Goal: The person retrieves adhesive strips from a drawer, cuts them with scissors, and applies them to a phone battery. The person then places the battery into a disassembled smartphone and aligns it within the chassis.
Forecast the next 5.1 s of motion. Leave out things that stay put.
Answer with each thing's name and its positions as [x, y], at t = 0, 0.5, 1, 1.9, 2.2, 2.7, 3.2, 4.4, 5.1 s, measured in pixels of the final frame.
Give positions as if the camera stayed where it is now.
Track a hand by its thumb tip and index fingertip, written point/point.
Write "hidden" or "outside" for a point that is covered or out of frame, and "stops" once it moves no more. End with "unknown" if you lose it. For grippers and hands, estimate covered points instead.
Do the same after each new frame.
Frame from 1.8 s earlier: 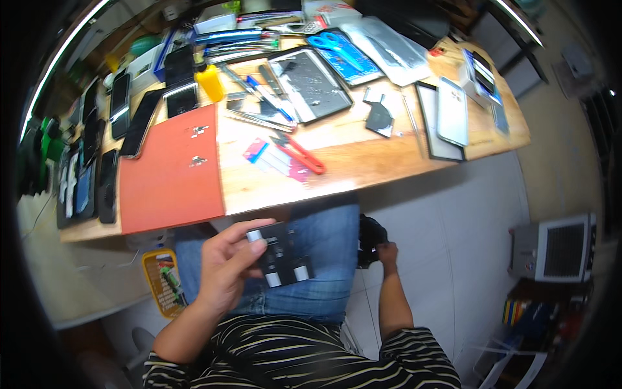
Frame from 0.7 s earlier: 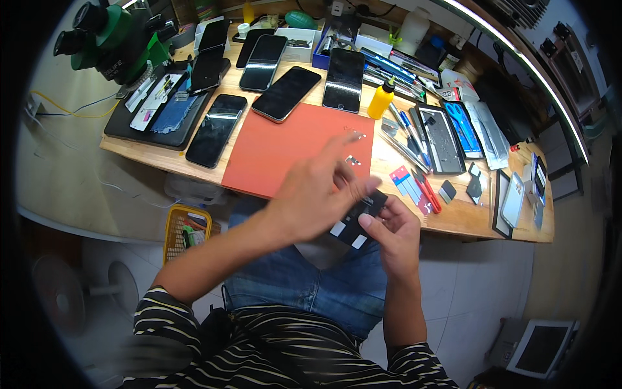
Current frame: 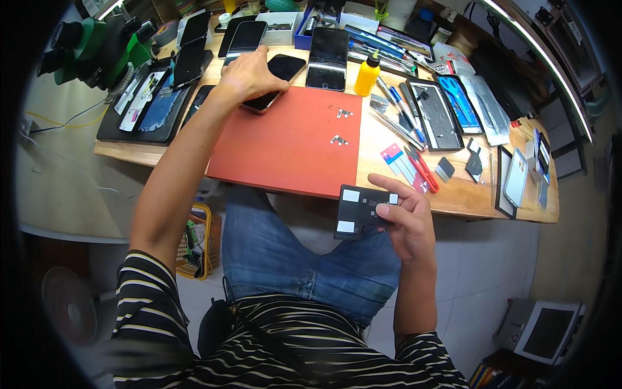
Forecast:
black L-shaped phone battery: [366, 209] [359, 187] [352, 160] [356, 137] [309, 133] [269, 162] stops
disassembled smartphone with hinged screen: [273, 83] [250, 133] [247, 140] [253, 144] [237, 143] [249, 148] stops
left hand: [281, 89]/[261, 56] [253, 158]/[243, 99] [238, 176]/[240, 111] [230, 145]/[239, 113] [208, 140]/[216, 119] [257, 195]/[233, 143] [254, 193]/[236, 152] [254, 192]/[235, 150] [252, 191]/[234, 141]
right hand: [377, 211]/[372, 178] [368, 191]/[356, 171] [362, 164]/[352, 147] [368, 132]/[351, 132] [323, 141]/[319, 123] [293, 166]/[271, 149] [291, 166]/[277, 148] [285, 143]/[279, 133] [300, 164]/[292, 141]

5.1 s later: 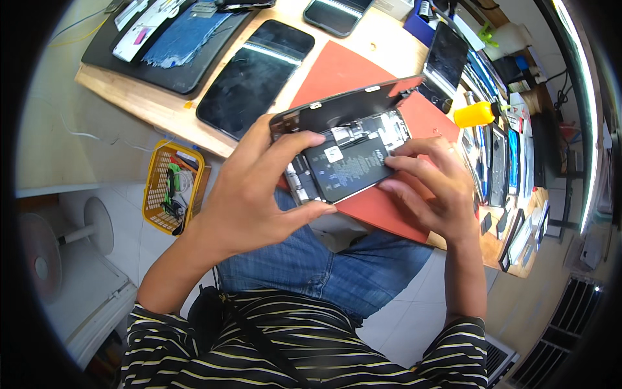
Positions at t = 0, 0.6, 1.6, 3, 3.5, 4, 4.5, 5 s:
black L-shaped phone battery: [349, 166] [345, 169] [344, 169] [375, 168] [372, 160] stops
disassembled smartphone with hinged screen: [347, 157] [344, 161] [352, 162] [367, 155] [357, 155] [351, 150] stops
small metal pry blade with black grip: [486, 224] [486, 224] [486, 224] [489, 222] [416, 189] [383, 150] stops
left hand: [319, 207]/[322, 137] [319, 205]/[323, 141] [282, 172]/[315, 148] [314, 146]/[345, 105] [321, 156]/[341, 141] [336, 159]/[338, 141] [326, 159]/[334, 146] [327, 159]/[333, 148]
right hand: [387, 188]/[392, 162] [385, 185]/[378, 173] [337, 225]/[339, 172] [481, 224]/[491, 212] [429, 189]/[433, 172] [391, 139]/[394, 132] [388, 135]/[394, 125] [389, 135]/[394, 125]

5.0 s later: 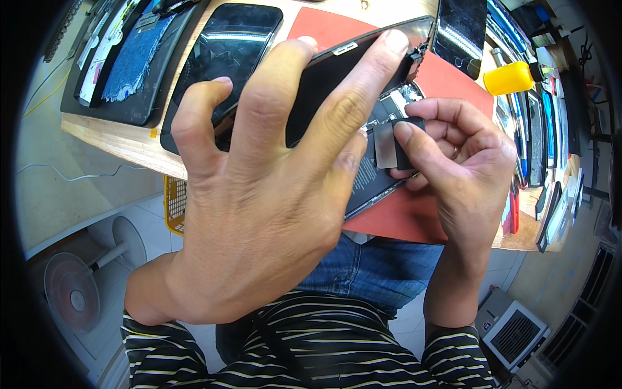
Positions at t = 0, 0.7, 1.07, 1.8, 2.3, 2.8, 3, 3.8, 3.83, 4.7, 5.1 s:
disassembled smartphone with hinged screen: [355, 152] [355, 151] [353, 149] [351, 152] [347, 147] [356, 146] [360, 146] [368, 139] [368, 139] [372, 143] [360, 154]
small metal pry blade with black grip: [398, 144] [396, 142] [394, 141] [390, 139] [385, 137] [421, 154] [498, 192] hidden hidden [507, 193] [507, 193]
left hand: [324, 166]/[332, 148] [323, 168]/[332, 147] [323, 169]/[332, 145] [310, 158]/[333, 129] [314, 157]/[336, 129] [310, 164]/[331, 121] [315, 161]/[348, 131] [348, 152]/[351, 121] [348, 152]/[352, 120] [325, 176]/[366, 139] [232, 151]/[280, 117]
right hand: [404, 122]/[410, 105] [400, 121]/[406, 104] [396, 121]/[401, 104] [388, 122]/[392, 109] [385, 119]/[386, 106] [435, 141]/[433, 124] [509, 174]/[507, 171] outside outside [536, 168]/[534, 155] [527, 175]/[526, 172]

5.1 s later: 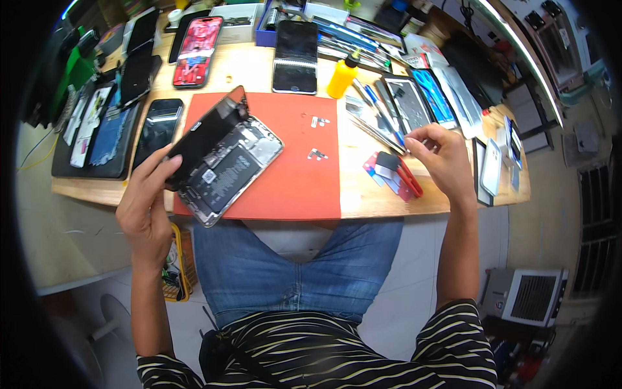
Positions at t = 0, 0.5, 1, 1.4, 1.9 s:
left hand: [163, 181]/[176, 155] [223, 226]/[194, 165] [221, 227]/[189, 165] [183, 172]/[191, 157] [181, 179]/[189, 165]
right hand: [410, 143]/[411, 142] [404, 141]/[404, 137] [256, 337]/[265, 319] [381, 93]/[386, 97] [394, 139]/[398, 137]

